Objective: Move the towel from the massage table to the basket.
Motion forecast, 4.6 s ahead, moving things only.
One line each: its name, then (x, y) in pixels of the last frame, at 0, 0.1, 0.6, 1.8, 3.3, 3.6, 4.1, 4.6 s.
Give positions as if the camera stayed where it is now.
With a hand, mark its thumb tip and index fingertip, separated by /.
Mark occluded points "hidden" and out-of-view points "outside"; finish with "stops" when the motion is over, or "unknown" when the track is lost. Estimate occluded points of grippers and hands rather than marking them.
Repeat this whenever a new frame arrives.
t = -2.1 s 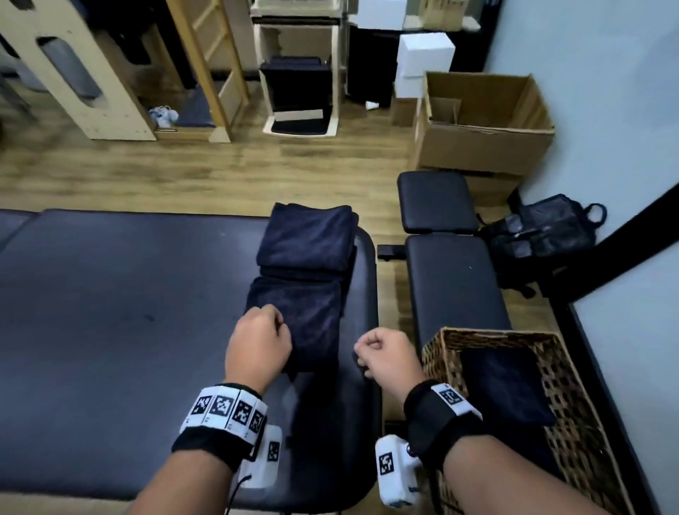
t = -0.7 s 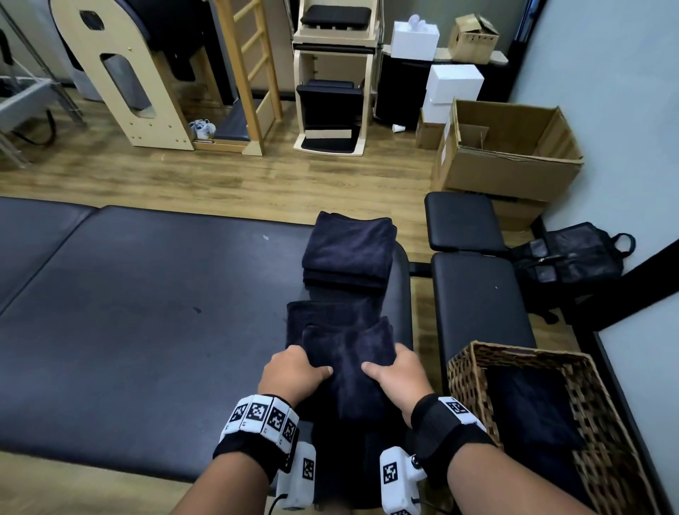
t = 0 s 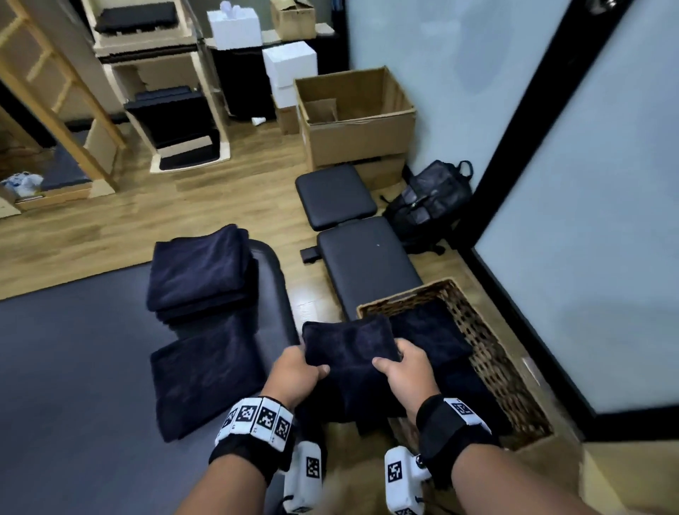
folded dark navy towel: (351, 366) (388, 363) (474, 392) (458, 382) (458, 382) (458, 382) hidden hidden
folded dark navy towel: (207, 374) (207, 374) hidden hidden (227, 367) (287, 366) (426, 327) (451, 327)
left hand: (333, 368)/(324, 369) (360, 360)/(355, 362) (458, 365)/(452, 358) (457, 372)/(457, 364) (199, 377)/(174, 384) (269, 362)/(259, 367) (405, 308)/(392, 304) (435, 309)/(436, 302)
right hand: (375, 362)/(374, 353) (410, 364)/(410, 356) (489, 413)/(498, 410) (479, 392)/(480, 394) (253, 358)/(266, 340) (311, 347)/(319, 346) (437, 345)/(441, 346) (451, 341)/(453, 351)

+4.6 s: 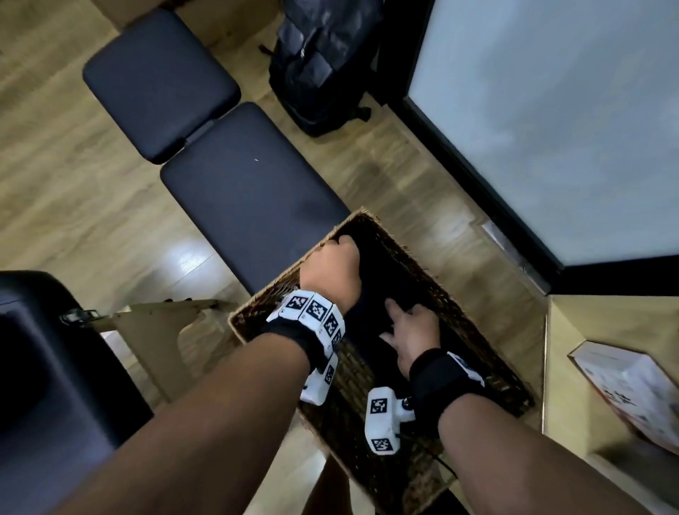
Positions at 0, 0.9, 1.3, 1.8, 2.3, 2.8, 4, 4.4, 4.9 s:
folded dark navy towel: (380, 289) (353, 281) stops
folded dark navy towel: outside outside outside outside outside outside (392, 352) (444, 367) (451, 361)
left hand: (349, 274)/(348, 261) (318, 297)/(315, 291) (107, 389)/(113, 398) outside outside outside (357, 343)/(356, 331) (416, 345)/(414, 328) (405, 363)/(429, 323)
right hand: (385, 300)/(391, 312) (368, 330)/(369, 336) (219, 373)/(227, 378) outside outside outside (417, 396)/(432, 385) (462, 404)/(456, 397) (436, 378)/(447, 357)

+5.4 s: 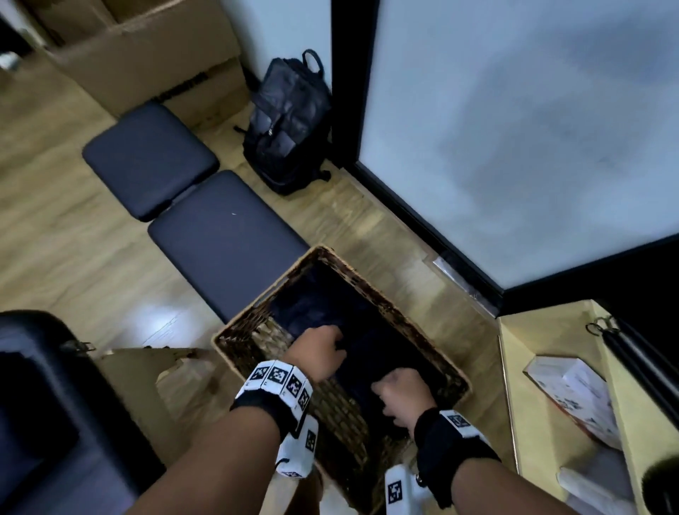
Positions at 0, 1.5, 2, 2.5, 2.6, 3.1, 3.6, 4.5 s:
folded dark navy towel: (30, 425) (9, 450) (175, 371) (340, 310) (341, 312) (334, 306) (313, 308) (313, 308)
folded dark navy towel: hidden outside outside outside outside outside outside (4, 431)
left hand: (338, 350)/(336, 339) outside (116, 373)/(96, 326) (301, 293)/(322, 285) (303, 295)/(320, 285) (315, 327)/(321, 290) (251, 343)/(251, 342) outside
right hand: (370, 387)/(378, 393) outside/(4, 454) (184, 397)/(199, 369) (341, 343)/(349, 338) (340, 343)/(348, 339) (329, 355)/(342, 318) (293, 370)/(293, 364) (13, 427)/(8, 371)

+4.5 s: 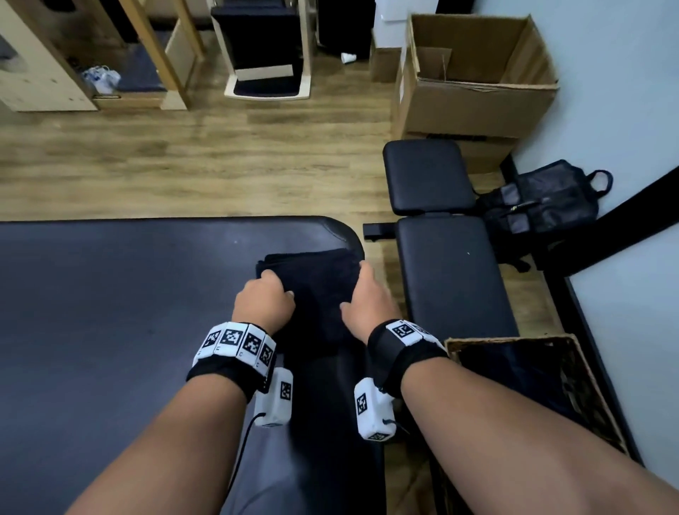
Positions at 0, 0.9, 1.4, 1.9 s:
folded dark navy towel: (313, 297) (506, 433) (583, 507) (563, 498)
left hand: (288, 291)/(271, 291) (513, 405)/(500, 383) (577, 467)/(580, 446) (541, 471)/(580, 455)
right hand: (346, 305)/(361, 269) (528, 464)/(527, 472) outside (571, 512)/(602, 508)

